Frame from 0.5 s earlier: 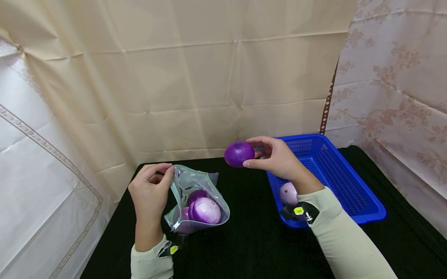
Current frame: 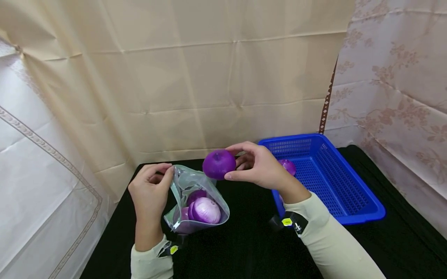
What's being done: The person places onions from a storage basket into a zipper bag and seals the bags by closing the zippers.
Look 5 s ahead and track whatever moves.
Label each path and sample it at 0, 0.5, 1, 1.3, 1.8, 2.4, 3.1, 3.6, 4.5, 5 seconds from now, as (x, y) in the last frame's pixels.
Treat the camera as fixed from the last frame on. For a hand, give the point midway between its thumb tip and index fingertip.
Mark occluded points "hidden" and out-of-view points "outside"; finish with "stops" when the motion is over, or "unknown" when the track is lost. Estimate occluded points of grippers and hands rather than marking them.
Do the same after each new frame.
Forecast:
dark purple onion: (219, 164) (204, 176) (194, 188) (189, 188) (185, 192) (184, 195) stops
right hand: (227, 163) (211, 174) (201, 183) (203, 184) (198, 193) (197, 197) (211, 185) (226, 177) (250, 166) (264, 160)

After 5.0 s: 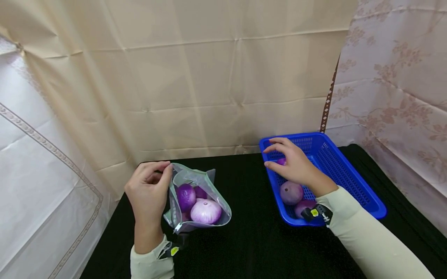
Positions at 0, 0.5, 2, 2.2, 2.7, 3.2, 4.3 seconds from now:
purple onion with pointed tip: (282, 164) (282, 164) (286, 162) (286, 163) (285, 163) (289, 162) (288, 154)
right hand: (265, 159) (278, 151) (291, 160) (291, 162) (290, 162) (292, 160) (291, 152)

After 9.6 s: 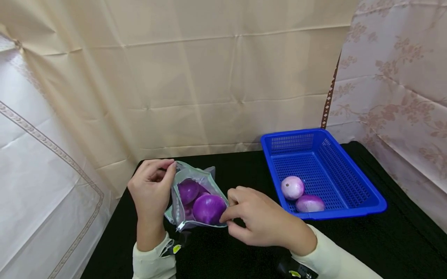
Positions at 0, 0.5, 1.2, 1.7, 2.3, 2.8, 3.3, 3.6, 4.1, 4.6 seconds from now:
purple onion with pointed tip: (210, 210) (198, 204) (186, 207) stops
right hand: (225, 223) (217, 214) (219, 201) (239, 189) (269, 174) (283, 169) (291, 171) (293, 176) (294, 183) (293, 184)

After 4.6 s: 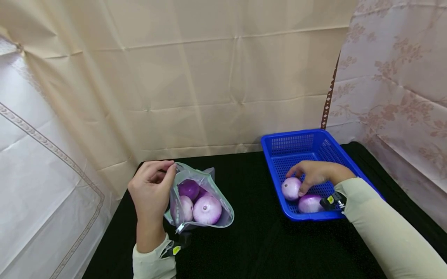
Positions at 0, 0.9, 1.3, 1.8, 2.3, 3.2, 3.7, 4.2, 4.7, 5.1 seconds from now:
pale purple onion: (292, 188) (290, 183) (292, 178) (295, 171) (294, 164) (289, 159) (280, 165) (263, 173) (240, 182) (228, 187)
right hand: (293, 185) (291, 181) (292, 177) (295, 169) (296, 162) (293, 159) (284, 166) (268, 175) (248, 185) (238, 190)

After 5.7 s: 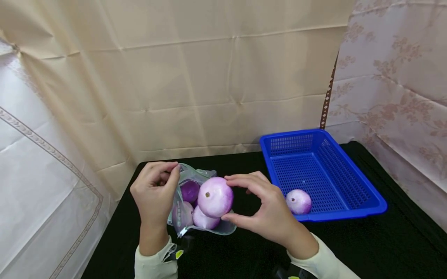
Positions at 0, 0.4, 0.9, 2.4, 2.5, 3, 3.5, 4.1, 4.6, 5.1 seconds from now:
pale purple onion: (215, 198) (211, 200) (206, 196) (207, 214) stops
right hand: (226, 202) (219, 206) (219, 201) (237, 189) (240, 187) (257, 184) (268, 189) (289, 189) (297, 190) (298, 196)

